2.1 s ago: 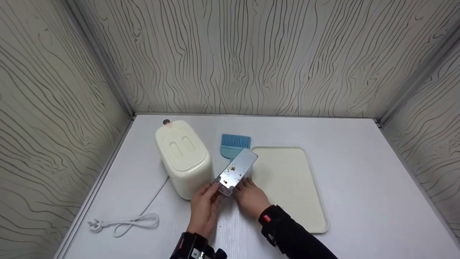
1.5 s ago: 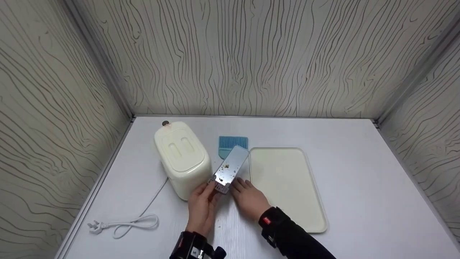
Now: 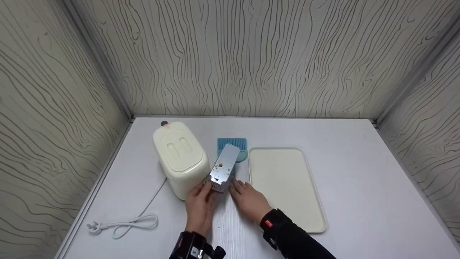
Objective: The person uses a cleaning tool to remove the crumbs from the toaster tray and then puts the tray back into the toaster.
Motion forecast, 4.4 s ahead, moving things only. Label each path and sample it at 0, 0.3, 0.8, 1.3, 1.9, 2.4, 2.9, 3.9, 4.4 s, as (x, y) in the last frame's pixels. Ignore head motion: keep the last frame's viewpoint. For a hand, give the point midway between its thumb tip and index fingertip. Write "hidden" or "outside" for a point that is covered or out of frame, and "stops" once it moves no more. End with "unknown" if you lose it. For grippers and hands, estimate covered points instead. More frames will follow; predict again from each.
blue hand brush: (239, 150) (239, 151) (241, 153) (242, 155) (242, 157) (242, 158) (242, 160) stops

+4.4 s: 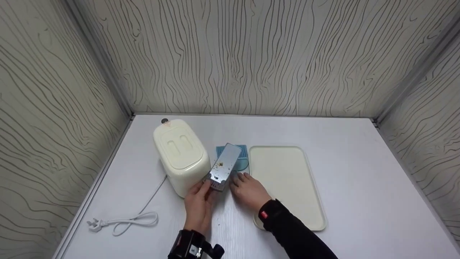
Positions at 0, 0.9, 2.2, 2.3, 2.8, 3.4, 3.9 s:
blue hand brush: (242, 161) (241, 170) (240, 173) (241, 173) (241, 175) (241, 178) (244, 185)
right hand: (240, 192) (233, 201) (237, 205) (237, 205) (246, 205) (249, 204) (262, 192)

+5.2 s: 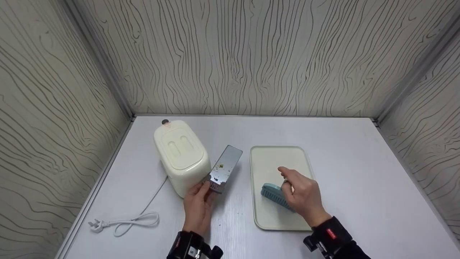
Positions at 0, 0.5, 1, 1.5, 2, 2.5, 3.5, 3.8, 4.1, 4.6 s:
metal toaster crumb tray: (226, 167) (226, 167) (230, 168) (237, 170) (244, 173) (259, 185) stops
blue hand brush: (274, 193) (274, 193) (280, 194) (286, 195) (290, 167) (265, 158) (283, 154) (285, 152) (286, 151) (275, 153)
left hand: (214, 187) (214, 186) (217, 186) (224, 186) (233, 184) (246, 186) stops
right hand: (290, 180) (288, 183) (285, 178) (292, 187) (309, 161) (285, 153) (298, 150) (301, 150) (303, 149) (295, 149)

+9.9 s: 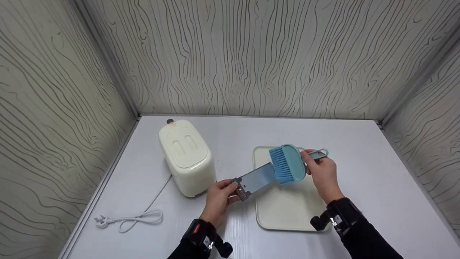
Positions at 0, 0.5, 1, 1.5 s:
blue hand brush: (291, 163) (293, 159) (290, 151) (292, 160)

